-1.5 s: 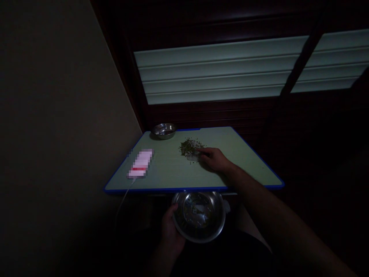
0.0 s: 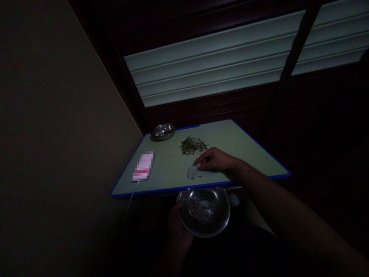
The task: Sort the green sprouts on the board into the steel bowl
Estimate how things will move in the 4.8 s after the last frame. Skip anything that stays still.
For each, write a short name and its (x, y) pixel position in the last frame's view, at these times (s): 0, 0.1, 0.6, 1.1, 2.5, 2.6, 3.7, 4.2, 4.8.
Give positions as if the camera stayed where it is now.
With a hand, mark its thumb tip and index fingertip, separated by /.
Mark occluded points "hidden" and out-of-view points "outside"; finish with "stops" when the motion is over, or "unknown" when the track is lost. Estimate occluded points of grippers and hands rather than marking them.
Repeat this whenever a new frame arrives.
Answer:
clear plastic protractor: (199, 172) (199, 173) (200, 178) (201, 179) (203, 149) stops
right hand: (200, 170)/(195, 165) (199, 171)/(195, 166) (201, 176)/(196, 171) (202, 178)/(197, 172) (210, 151)/(208, 151) stops

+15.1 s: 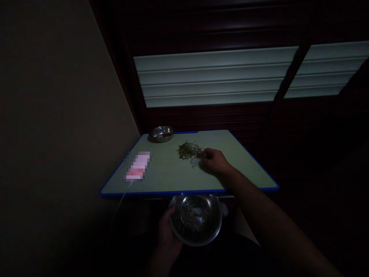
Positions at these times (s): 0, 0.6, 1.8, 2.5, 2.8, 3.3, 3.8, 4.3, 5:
clear plastic protractor: (197, 159) (196, 166) (196, 180) (196, 183) (196, 184) (192, 171) (195, 159) (193, 157) (200, 151)
right hand: (204, 160)/(200, 155) (201, 165)/(196, 160) (194, 180)/(194, 176) (194, 183)/(194, 178) (194, 183)/(194, 178) (195, 168)/(196, 166) (199, 163)/(200, 164) (199, 158)/(200, 161) (204, 152)/(206, 152)

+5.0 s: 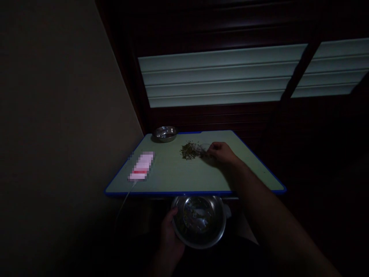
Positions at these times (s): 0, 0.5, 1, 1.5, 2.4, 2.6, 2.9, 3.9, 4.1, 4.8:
clear plastic protractor: (204, 151) (205, 151) (201, 154) (199, 154) stops
right hand: (208, 152)/(210, 153) (208, 152)/(209, 153) (204, 157)/(204, 158) (203, 157)/(200, 157) (203, 157)/(199, 157) (203, 157)/(200, 158) (203, 156)/(201, 157) (204, 159)/(204, 160) stops

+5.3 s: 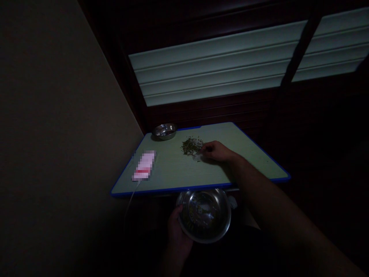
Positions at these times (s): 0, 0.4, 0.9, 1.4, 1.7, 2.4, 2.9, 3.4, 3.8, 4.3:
clear plastic protractor: (199, 155) (199, 159) (199, 165) (201, 170) (200, 174) (203, 172) (203, 176) (202, 180) (201, 181) (195, 162)
right hand: (204, 156)/(201, 154) (204, 159)/(199, 155) (201, 165)/(194, 160) (200, 170)/(194, 165) (199, 174)/(193, 168) (200, 169)/(196, 167) (201, 174)/(196, 171) (199, 177)/(196, 174) (199, 178)/(195, 175) (197, 158)/(198, 158)

